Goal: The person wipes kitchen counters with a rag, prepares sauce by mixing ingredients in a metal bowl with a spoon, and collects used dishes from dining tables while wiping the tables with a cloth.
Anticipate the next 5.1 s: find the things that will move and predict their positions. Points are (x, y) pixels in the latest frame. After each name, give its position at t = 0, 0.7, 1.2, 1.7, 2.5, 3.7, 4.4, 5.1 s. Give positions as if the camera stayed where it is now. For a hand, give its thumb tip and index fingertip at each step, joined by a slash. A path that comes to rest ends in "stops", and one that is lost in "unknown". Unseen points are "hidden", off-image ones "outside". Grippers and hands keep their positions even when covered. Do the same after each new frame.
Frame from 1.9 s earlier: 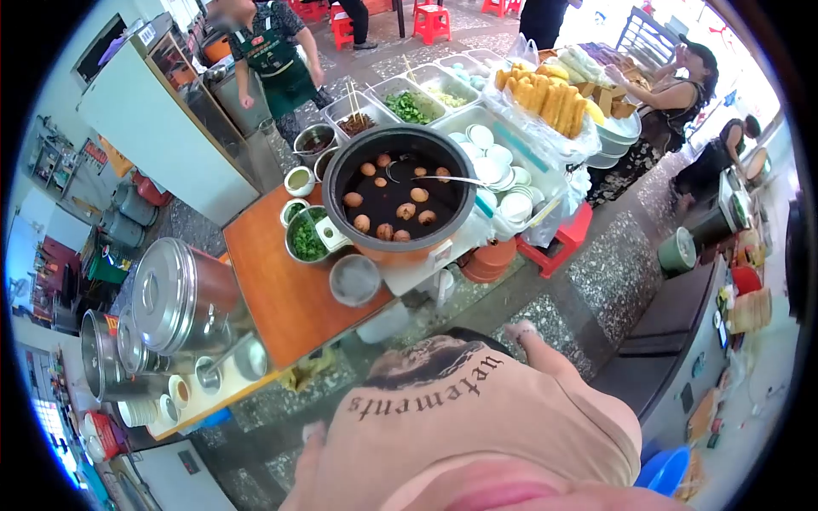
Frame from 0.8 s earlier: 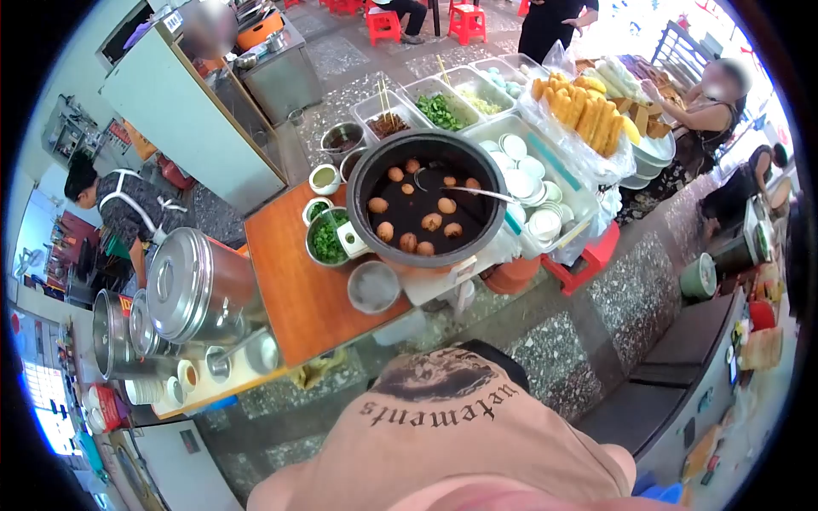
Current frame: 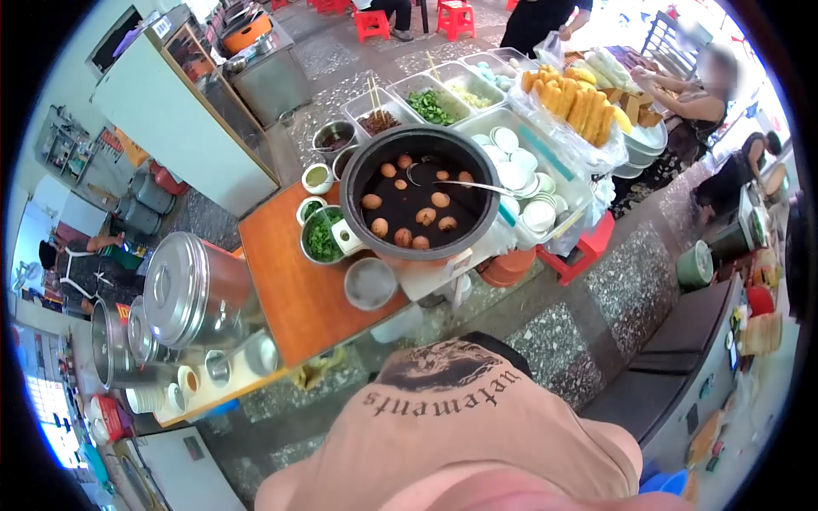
purple cleaning cloth: hidden hidden hidden hidden (115, 452) (97, 415) (99, 307) (110, 232)
right hand: (519, 342)/(518, 343) (519, 338)/(518, 340) (519, 338)/(519, 340) (501, 325)/(501, 327) (253, 385)/(254, 379) (125, 423)/(123, 423) (118, 298)/(121, 296) (143, 236)/(146, 237)

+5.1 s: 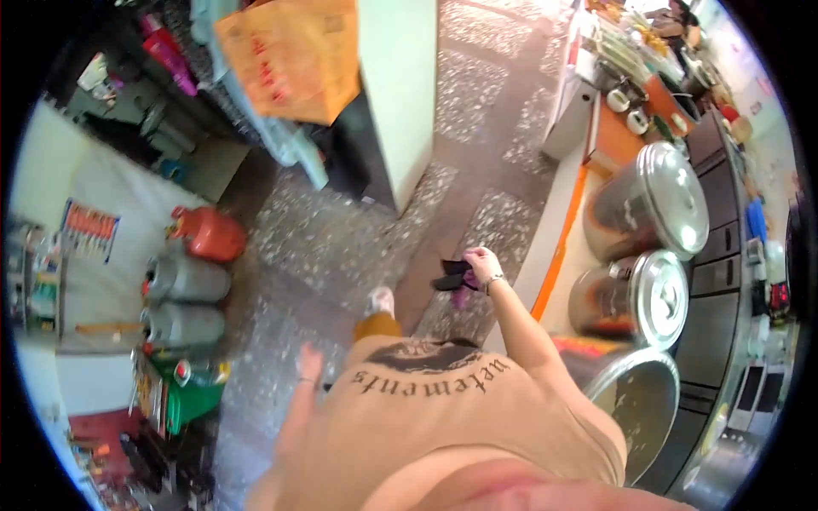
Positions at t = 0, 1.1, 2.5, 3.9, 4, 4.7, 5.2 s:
purple cleaning cloth: (458, 281) outside outside outside outside outside outside
left hand: (319, 352)/(312, 344) outside outside outside outside outside outside
right hand: (464, 256)/(466, 257) outside outside outside outside outside outside

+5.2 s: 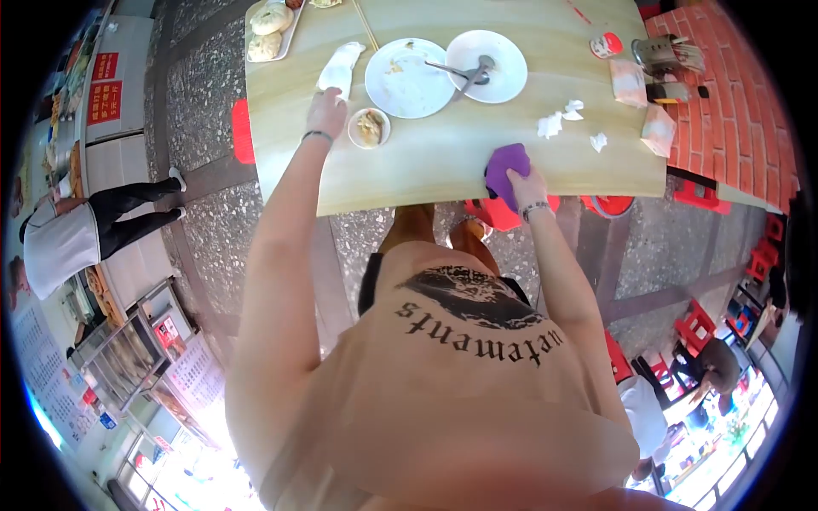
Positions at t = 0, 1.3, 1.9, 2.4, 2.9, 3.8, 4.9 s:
purple cleaning cloth: (506, 171) (505, 169) (506, 171) (506, 172) (507, 172) (566, 188) (637, 223)
flat white napkin: (340, 69) (407, 88) stops
pair of wooden chopsticks: (366, 24) (366, 24) (366, 24) (366, 24) (367, 33) (474, 181) (637, 212)
clear and red chopstick wrapper: hidden (301, 37) (314, 52) (320, 51) (360, 51) (522, 128) hidden
large crumpled white tissue: (557, 120) (557, 120) (557, 120) (557, 120) (557, 120) (557, 120) (645, 193)
left hand: (340, 104)/(336, 90) (370, 85)/(369, 58) (346, 70)/(356, 45) (340, 81)/(340, 67) (357, 42)/(365, 34) (496, 151)/(495, 144) (643, 207)/(637, 203)
right hand: (508, 170)/(517, 163) (501, 156)/(514, 156) (503, 158)/(514, 156) (501, 157)/(513, 156) (503, 157)/(513, 156) (594, 190)/(601, 183) (656, 227)/(654, 224)

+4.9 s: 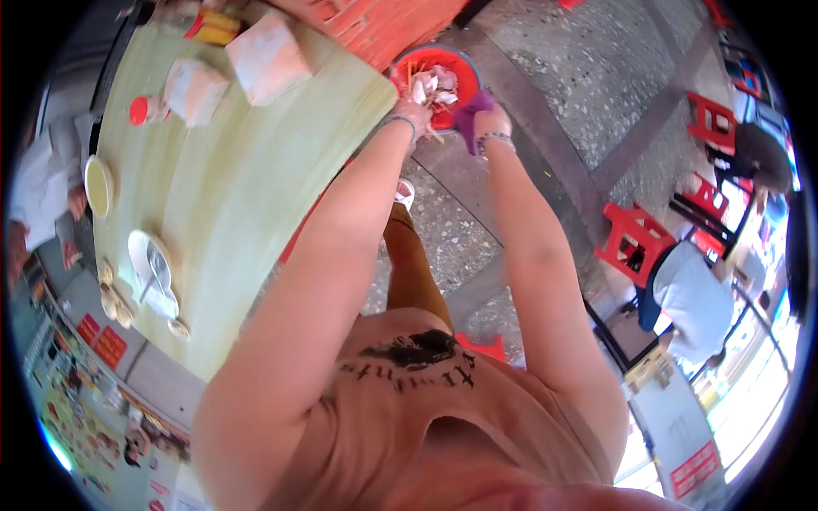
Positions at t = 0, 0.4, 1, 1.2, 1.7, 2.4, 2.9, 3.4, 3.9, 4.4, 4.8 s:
purple cleaning cloth: (474, 118) (450, 133) (223, 205) stops
small white side-dish bowl: (179, 328) (179, 328) (180, 326) (181, 329) (170, 348) (199, 330) (284, 243) (429, 84) (313, 192) (157, 324) (159, 289)
flat white napkin: (159, 299) (159, 299) (159, 299) (159, 299) (157, 298) (244, 291) (368, 191) (421, 100) hidden hidden hidden
left hand: (431, 111)/(424, 113) (326, 287)/(325, 266) (183, 335)/(186, 331) (184, 336)/(186, 331) (173, 353)/(173, 349) (198, 335)/(198, 332) (270, 254)/(269, 237) (419, 113)/(426, 113) (286, 213)/(295, 186) (159, 333)/(161, 328) (158, 305)/(159, 302)
right hand: (484, 112)/(485, 105) (446, 147)/(447, 123) (189, 284)/(196, 274) (180, 321)/(181, 314) (157, 319)/(146, 311) (229, 306)/(229, 295) (374, 202)/(379, 192) (441, 96)/(442, 83) (431, 80)/(441, 67) (188, 250)/(195, 244) (165, 260)/(167, 251)

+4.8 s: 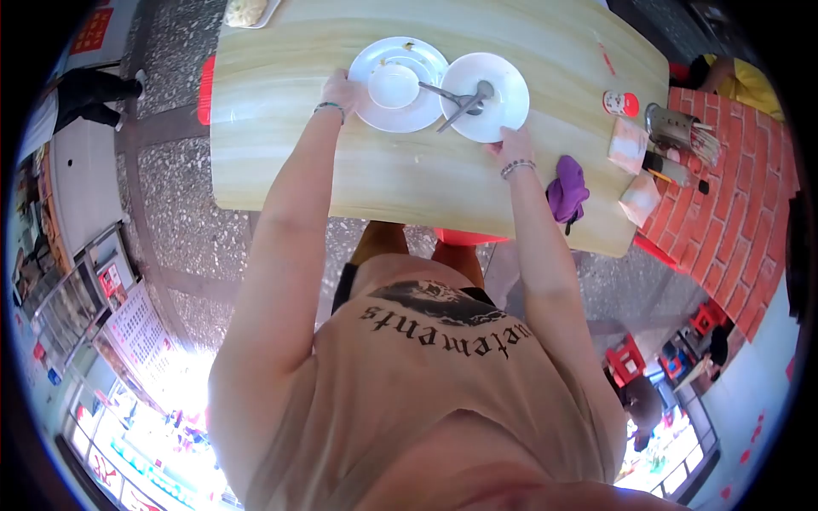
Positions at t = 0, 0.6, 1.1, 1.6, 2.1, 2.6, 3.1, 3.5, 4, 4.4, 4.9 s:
purple cleaning cloth: (567, 190) (567, 190) (567, 190) (567, 180) (516, 10) outside outside (393, 28) (391, 140) (398, 96) (404, 166)
small white side-dish bowl: (392, 86) (440, 164) (362, 187) (281, 202) (253, 198) (253, 197) (254, 200) (265, 223) (277, 231) (284, 237) (318, 286)
white plate: (397, 84) (436, 169) (387, 183) (304, 160) (278, 147) (285, 151) (284, 150) (284, 171) (274, 203) (274, 211) (346, 289)
large white bowl with spoons: (484, 97) (504, 169) (428, 190) (331, 182) (299, 180) (299, 186) (299, 188) (308, 203) (310, 194) (311, 197) (342, 250)
left hand: (362, 86)/(353, 82) (402, 168)/(404, 154) (361, 199)/(360, 186) (296, 210)/(292, 194) (262, 201)/(264, 190) (264, 201)/(262, 192) (268, 203)/(262, 192) (273, 222)/(271, 211) (287, 230)/(290, 220) (299, 230)/(302, 221) (329, 280)/(332, 269)
right hand: (501, 127)/(500, 121) (529, 198)/(528, 188) (470, 194)/(464, 180) (556, 189)/(577, 174) (503, 11)/(521, 1) outside outside (398, 34)/(383, 23) (399, 150)/(382, 144) (397, 102)/(380, 96) (414, 178)/(400, 180)

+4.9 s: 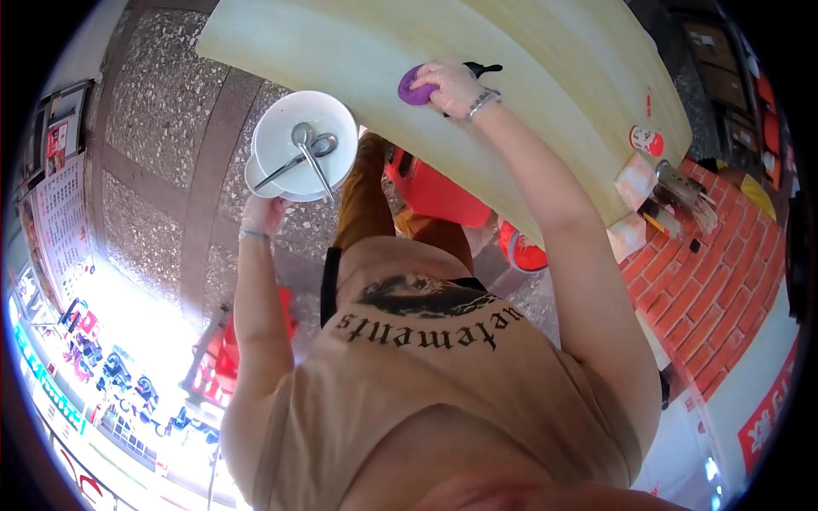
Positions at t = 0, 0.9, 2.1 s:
purple cleaning cloth: (421, 84) (437, 102) (291, 169)
small white side-dish bowl: (256, 178) (319, 160) (241, 203)
white plate: (288, 193) (338, 128) (247, 170)
large white bowl with spoons: (305, 143) (368, 162) (279, 202)
left hand: (272, 175)/(280, 165) (327, 162)/(336, 156) (247, 212)/(254, 198)
right hand: (432, 92)/(416, 87) (444, 121)/(444, 93) (305, 162)/(303, 132)

